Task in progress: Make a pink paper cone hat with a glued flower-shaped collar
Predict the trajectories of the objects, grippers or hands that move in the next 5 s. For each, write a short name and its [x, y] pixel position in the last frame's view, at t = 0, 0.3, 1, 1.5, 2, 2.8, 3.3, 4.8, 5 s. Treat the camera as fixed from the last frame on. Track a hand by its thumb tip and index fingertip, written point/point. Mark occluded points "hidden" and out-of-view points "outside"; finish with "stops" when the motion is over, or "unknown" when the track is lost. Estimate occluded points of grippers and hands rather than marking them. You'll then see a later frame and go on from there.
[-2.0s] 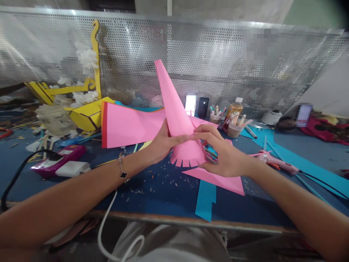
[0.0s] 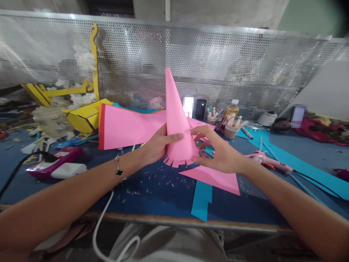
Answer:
left hand: [185, 135]/[184, 124] [186, 135]/[186, 126] [187, 141]/[187, 130] [184, 135]/[184, 130] [186, 137]/[186, 129] [183, 136]/[182, 128] [188, 139]/[188, 131] [187, 140]/[186, 132] [183, 136]/[184, 130]
right hand: [193, 160]/[190, 133] [191, 163]/[189, 131] [193, 168]/[188, 149] [193, 175]/[185, 149] [192, 162]/[187, 149] [192, 162]/[186, 153] [192, 159]/[187, 153] [190, 171]/[193, 161] [193, 164]/[193, 160]

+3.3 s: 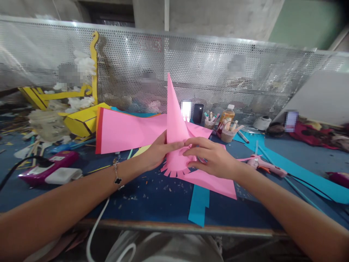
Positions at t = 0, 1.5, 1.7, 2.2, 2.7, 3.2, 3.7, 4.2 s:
left hand: [185, 143]/[185, 135] [184, 144]/[183, 136] [180, 140]/[181, 135] [179, 140]/[179, 133] [181, 146]/[183, 136] [176, 136]/[182, 134] [184, 145]/[181, 134] [186, 149]/[182, 134]
right hand: [189, 163]/[184, 157] [187, 175]/[190, 165] [190, 168]/[190, 164] [189, 166]/[187, 164] [188, 171]/[194, 166] [190, 167]/[188, 159] [191, 166]/[189, 162] [189, 166]/[191, 163]

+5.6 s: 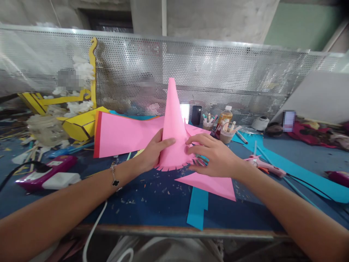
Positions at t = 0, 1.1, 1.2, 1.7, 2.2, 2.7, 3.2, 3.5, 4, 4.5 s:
pink paper cone with fringed base: [173, 130] [177, 131] [177, 131] [179, 134] [177, 133] [177, 134] [178, 135] [177, 136] [173, 130] [169, 129]
left hand: [176, 139]/[176, 130] [177, 145]/[177, 133] [177, 144]/[177, 132] [180, 147]/[175, 130] [183, 148]/[179, 136] [182, 148]/[178, 136] [180, 149]/[177, 135] [184, 153]/[172, 136] [178, 143]/[170, 132] [177, 142]/[169, 131]
right hand: [189, 164]/[188, 155] [189, 162]/[188, 160] [189, 163]/[187, 159] [195, 153]/[186, 143] [192, 157]/[184, 148] [193, 158]/[185, 152] [194, 166]/[182, 168] [197, 167]/[181, 169] [192, 167]/[179, 164] [192, 167]/[179, 168]

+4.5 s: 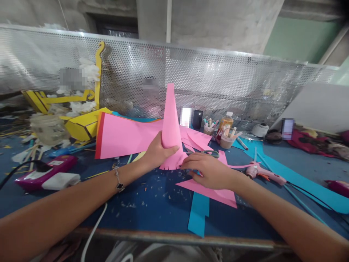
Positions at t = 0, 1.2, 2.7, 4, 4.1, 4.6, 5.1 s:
pink paper cone with fringed base: [171, 132] [171, 131] [175, 143] [175, 143] [175, 143] [177, 143] [178, 144]
left hand: [179, 146]/[171, 134] [178, 143]/[174, 134] [161, 146]/[160, 148] [153, 145]/[156, 143] [157, 142]/[161, 135] [168, 169]/[181, 138] [154, 148]/[151, 147]
right hand: [193, 172]/[180, 172] [193, 161]/[184, 157] [203, 160]/[204, 163] [204, 158]/[208, 161] [207, 155]/[209, 157] [208, 147]/[206, 142] [208, 147]/[206, 143]

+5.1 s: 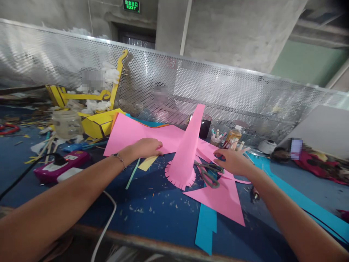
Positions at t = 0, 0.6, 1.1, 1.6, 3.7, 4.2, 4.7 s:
large pink paper sheet: [140, 136] [140, 136] [138, 137] hidden [193, 163] [169, 157] [171, 159]
scissors with grey-teal handles: [206, 171] [206, 171] [206, 171] [206, 171] hidden [206, 171] [211, 158]
left hand: [162, 153]/[158, 152] [167, 154]/[163, 150] [168, 150]/[164, 150] unknown

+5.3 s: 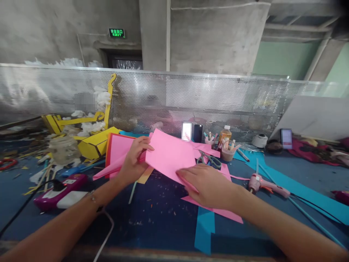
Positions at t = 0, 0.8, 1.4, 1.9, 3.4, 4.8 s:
large pink paper sheet: [172, 159] [176, 174] [174, 170] [179, 172] [179, 186] [188, 199]
right hand: [187, 191]/[176, 175] [196, 168]/[195, 162] [199, 154]/[197, 144] [204, 156]/[204, 153] [203, 162]/[203, 160] [205, 176]/[202, 175]

